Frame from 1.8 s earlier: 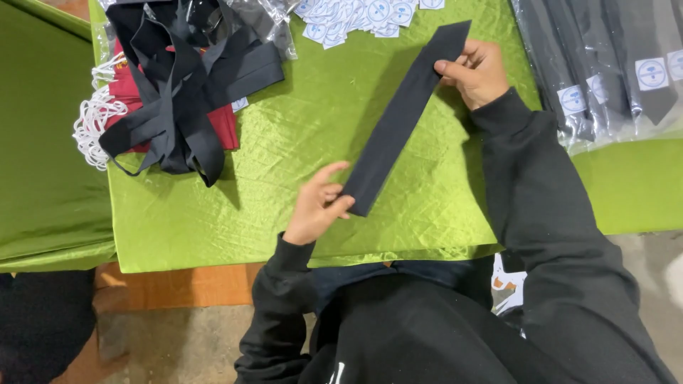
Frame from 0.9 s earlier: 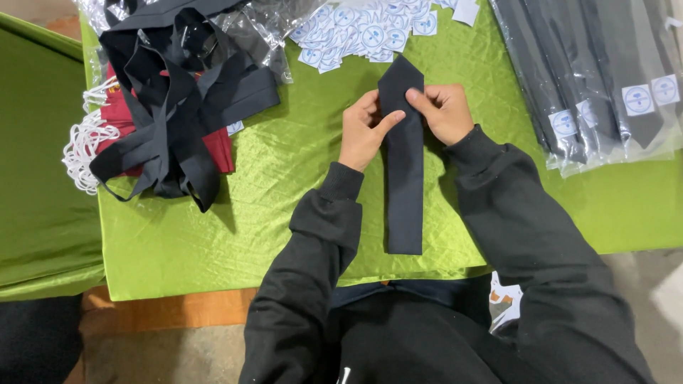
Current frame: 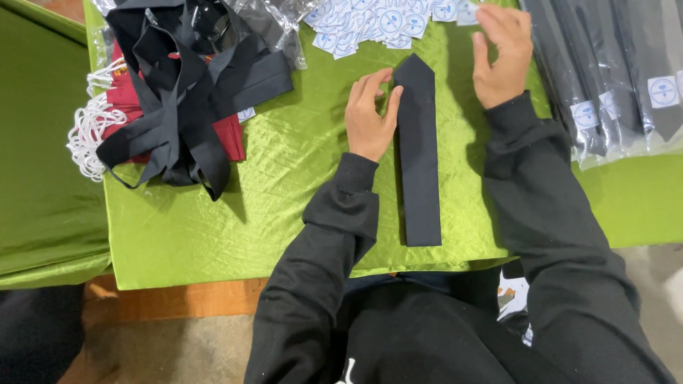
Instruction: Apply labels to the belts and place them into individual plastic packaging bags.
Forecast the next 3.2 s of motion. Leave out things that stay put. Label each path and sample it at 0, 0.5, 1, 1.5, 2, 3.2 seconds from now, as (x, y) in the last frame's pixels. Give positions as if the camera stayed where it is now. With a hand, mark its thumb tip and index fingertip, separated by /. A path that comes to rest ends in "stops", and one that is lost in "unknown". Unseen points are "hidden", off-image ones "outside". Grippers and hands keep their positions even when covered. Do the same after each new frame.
white label with blue logo: (467, 13) (414, 94) stops
left hand: (397, 88)/(393, 73) (416, 94)/(413, 81) (404, 90)/(396, 70) (381, 88)/(380, 73) (374, 89)/(380, 80) (407, 99)/(408, 111)
right hand: (480, 29)/(475, 12) (426, 79)/(425, 89) (428, 76)/(428, 88) (449, 72)/(444, 74) (407, 97)/(419, 80) (423, 78)/(417, 78)

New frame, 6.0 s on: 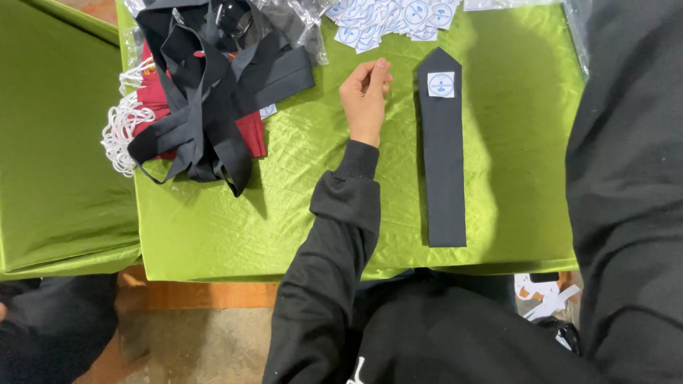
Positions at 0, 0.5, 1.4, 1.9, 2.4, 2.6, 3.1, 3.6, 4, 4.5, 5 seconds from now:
folded black necktie: (444, 149) (444, 149) (444, 149) (448, 175) (449, 177) (450, 180) (453, 171) (457, 166) (463, 160) stops
white label with blue logo: (441, 85) (441, 85) (444, 106) (445, 107) (442, 112) (438, 114) (440, 102) (442, 97) (444, 93) stops
clear plastic packaging bag: hidden (460, 30) (415, 30) (415, 23) (411, 28) (409, 24) (420, 24) (428, 33) stops
left hand: (381, 61)/(391, 66) (423, 54)/(421, 31) (397, 49)/(388, 44) (398, 48)/(391, 42) (398, 49)/(390, 41) (396, 49)/(388, 40) (403, 53)/(397, 43) (414, 63)/(408, 51) (419, 81)/(415, 57) (416, 93)/(424, 54) (414, 84)/(415, 49)

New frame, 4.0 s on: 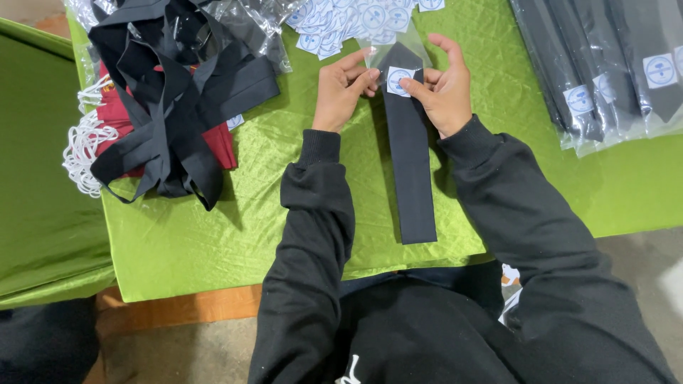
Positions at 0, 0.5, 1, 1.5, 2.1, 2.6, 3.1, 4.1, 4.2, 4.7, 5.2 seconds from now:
folded black necktie: (411, 144) (411, 142) (409, 141) (407, 143) (409, 144) (409, 148) (414, 140) (410, 140) (408, 136) (400, 133) (401, 131)
white label with blue logo: (400, 82) (400, 82) (400, 81) (400, 82) (399, 85) (397, 92) (403, 80) (392, 80) (392, 74) (376, 73) (387, 68)
clear plastic packaging bag: (382, 27) (382, 26) (382, 27) (379, 31) (374, 33) (373, 35) (374, 36) (372, 41) (376, 41) (371, 47) (383, 45)
left hand: (378, 72)/(373, 48) (376, 84)/(380, 45) (374, 76)/(370, 40) (372, 81)/(376, 43) (379, 76)/(372, 39) (376, 72)/(366, 37) (377, 91)/(383, 46) (388, 75)/(375, 50) (400, 82)/(382, 54) (382, 75)/(370, 51) (363, 66)/(365, 57)
right hand: (400, 79)/(427, 39) (397, 79)/(419, 41) (398, 80)/(415, 43) (398, 80)/(413, 43) (398, 82)/(429, 32) (395, 88)/(422, 35) (402, 81)/(426, 35) (406, 104)/(419, 54) (407, 100)/(423, 52) (404, 97)/(425, 73) (388, 78)/(414, 49)

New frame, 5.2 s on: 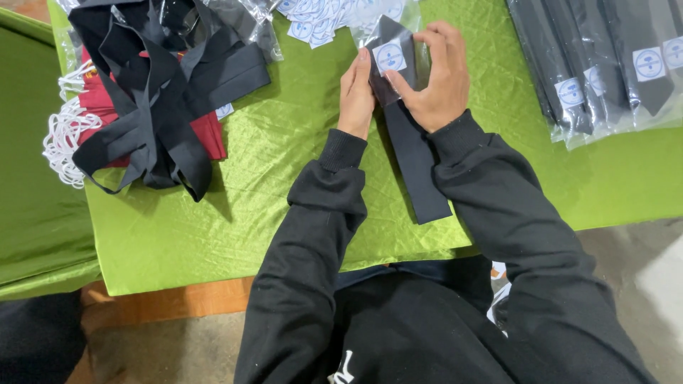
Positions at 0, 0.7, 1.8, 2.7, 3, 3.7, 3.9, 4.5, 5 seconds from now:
folded black necktie: (406, 122) (403, 111) (390, 79) (366, 41) (367, 32) (387, 70) (385, 70) (388, 72) (386, 76)
white label with blue logo: (390, 58) (383, 46) (360, 6) hidden hidden (450, 49) (446, 59) stops
clear plastic packaging bag: (384, 35) (378, 34) (369, 35) (363, 30) (366, 28) (390, 68) (389, 68) (391, 69) (390, 73)
left hand: (364, 57)/(365, 48) (385, 64)/(370, 47) (388, 76)/(372, 55) (378, 79)/(352, 60) (386, 87)/(360, 61) (301, 95)/(268, 65) (302, 95)/(271, 68) (297, 90)/(280, 74) (369, 110)/(363, 75)
right hand: (390, 69)/(417, 39) (405, 83)/(427, 31) (400, 103)/(425, 35) (400, 118)/(407, 47) (400, 111)/(408, 52) (463, 48)/(463, 36) (461, 48)/(459, 46) (466, 43)/(466, 40) (384, 94)/(383, 58)

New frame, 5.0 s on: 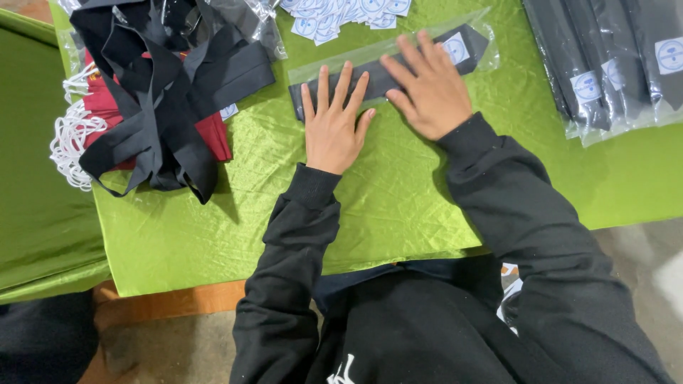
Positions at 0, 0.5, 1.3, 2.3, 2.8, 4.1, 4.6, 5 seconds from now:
folded black necktie: (386, 75) (386, 75) (407, 78) (420, 89) (398, 83) (401, 97) (458, 79) (520, 59)
white label with blue logo: (455, 49) (455, 49) (473, 47) hidden hidden (423, 164) (484, 136) (544, 108)
clear plastic packaging bag: (391, 71) (391, 71) (410, 74) (420, 91) (394, 87) (403, 99) (461, 81) (524, 62)
left hand: (371, 109)/(364, 73) (323, 93)/(292, 73) (322, 96)/(299, 69) (403, 145)/(393, 98) (374, 123)/(375, 84) (401, 138)/(409, 98) (386, 106)/(386, 92) (393, 99)/(396, 91)
right hand: (387, 92)/(385, 55) (454, 50)/(456, 22) (355, 128)/(357, 74) (435, 20)/(429, 15) (412, 35)/(402, 32) (399, 58)/(388, 44) unknown

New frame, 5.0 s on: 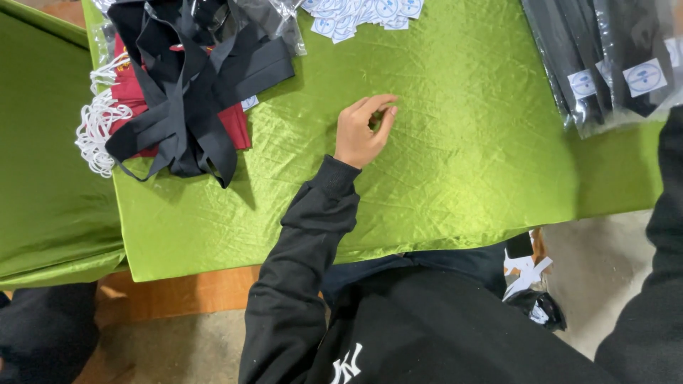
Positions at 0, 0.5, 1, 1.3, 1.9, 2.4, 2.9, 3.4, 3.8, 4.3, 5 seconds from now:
folded black necktie: (525, 68) (613, 43) stops
white label with blue logo: (543, 114) (624, 78) stops
clear plastic packaging bag: (528, 71) (615, 46) stops
long black necktie: hidden hidden (168, 58) (314, 99) (326, 82) (346, 105) (328, 106) (331, 106) (330, 111) (332, 99) (397, 87)
left hand: (392, 110)/(396, 102) (335, 81)/(336, 71) (209, 76)/(208, 97) (321, 99)/(329, 104) (280, 72)/(264, 49) (260, 107)/(264, 91) (247, 114)/(251, 95) (252, 114)/(258, 97) (264, 111)/(266, 97) (286, 105)/(290, 101) (266, 113)/(279, 107)

